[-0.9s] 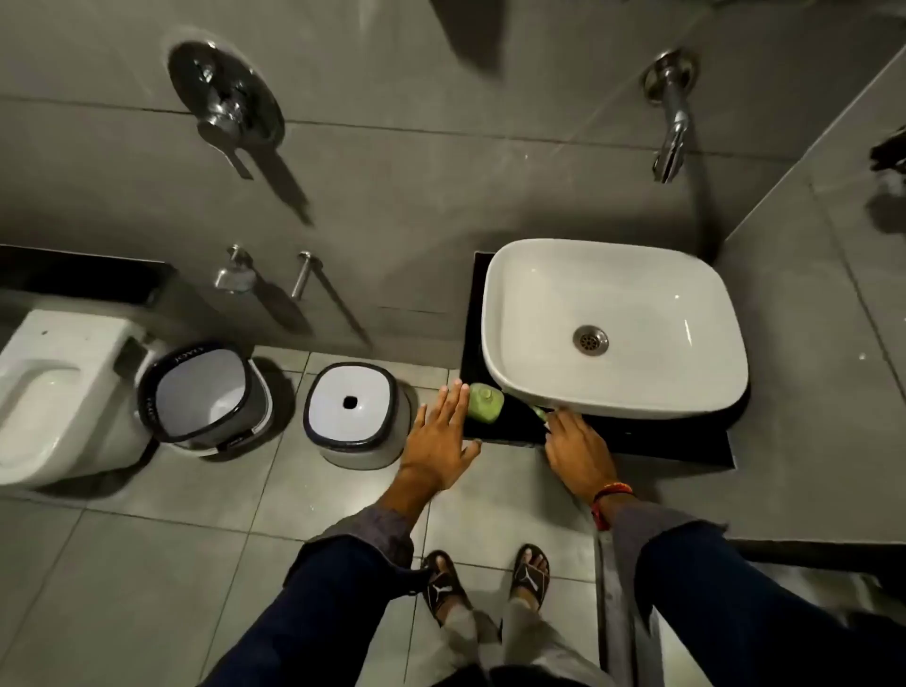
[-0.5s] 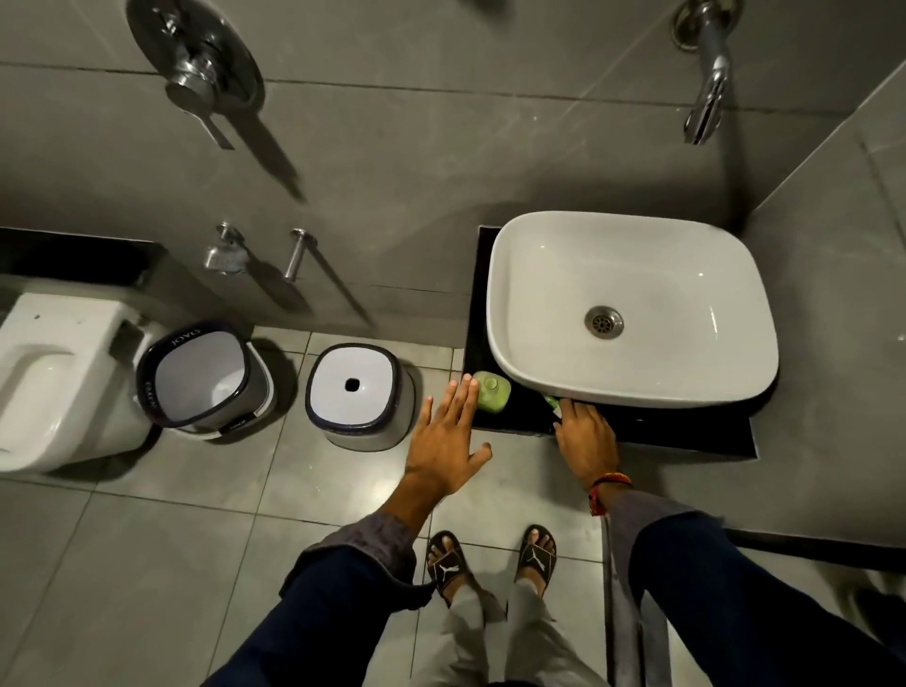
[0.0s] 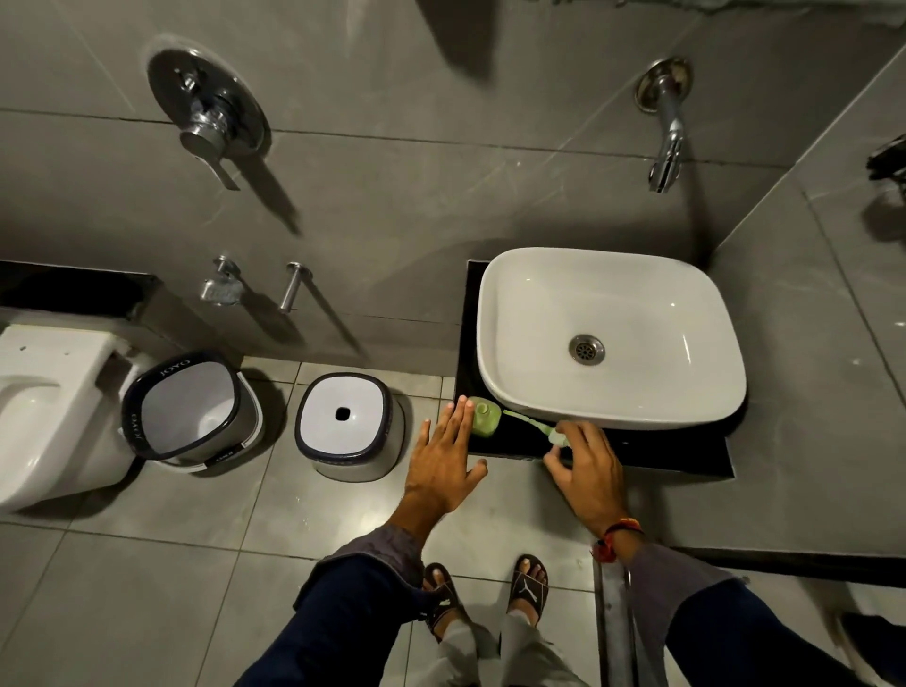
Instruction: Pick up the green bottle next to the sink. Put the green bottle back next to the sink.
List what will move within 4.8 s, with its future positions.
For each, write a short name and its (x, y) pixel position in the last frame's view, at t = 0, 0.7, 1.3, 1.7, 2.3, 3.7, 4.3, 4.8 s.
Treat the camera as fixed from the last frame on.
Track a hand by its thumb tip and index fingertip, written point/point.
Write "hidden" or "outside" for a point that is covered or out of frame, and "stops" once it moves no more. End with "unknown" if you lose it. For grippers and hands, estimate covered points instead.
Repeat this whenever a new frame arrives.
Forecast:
pale green pump cap with dip tube: (555, 436) (504, 410) (482, 405) (480, 404) (481, 404) (480, 405) (486, 404) (487, 403)
right hand: (558, 455)/(556, 435) (509, 419)/(503, 400) (471, 411)/(484, 397) (473, 409)/(487, 404) (462, 404)/(486, 395) (468, 408)/(485, 403) (475, 412)/(490, 403) (480, 415)/(494, 391)

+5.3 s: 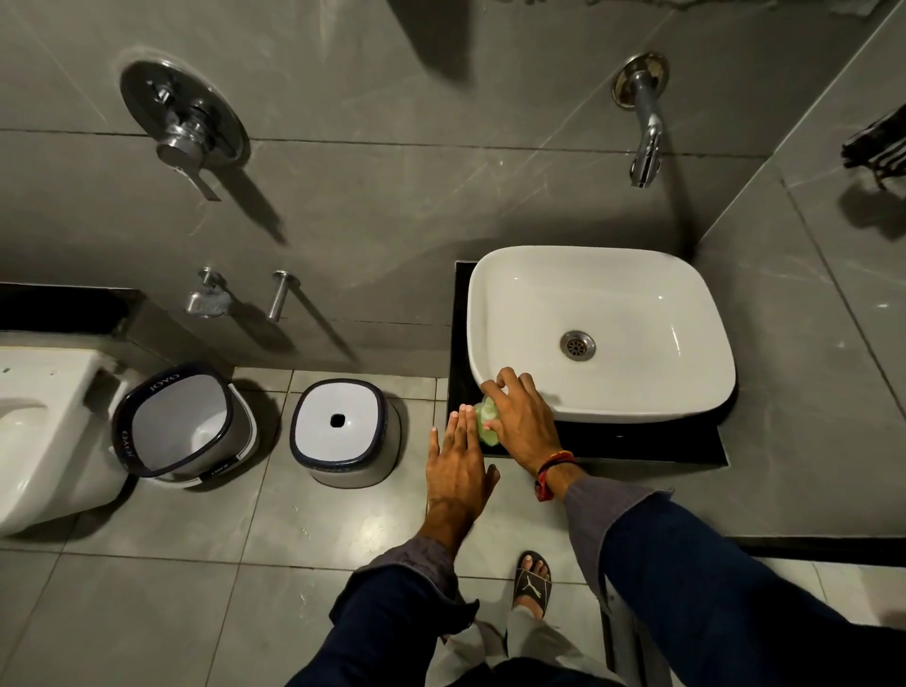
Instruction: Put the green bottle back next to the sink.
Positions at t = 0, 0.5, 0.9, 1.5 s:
left hand: (499, 463)/(468, 407) (482, 437)/(469, 398) stops
right hand: (487, 427)/(487, 391) (505, 425)/(472, 393) (498, 428)/(502, 404) (505, 423)/(512, 420)

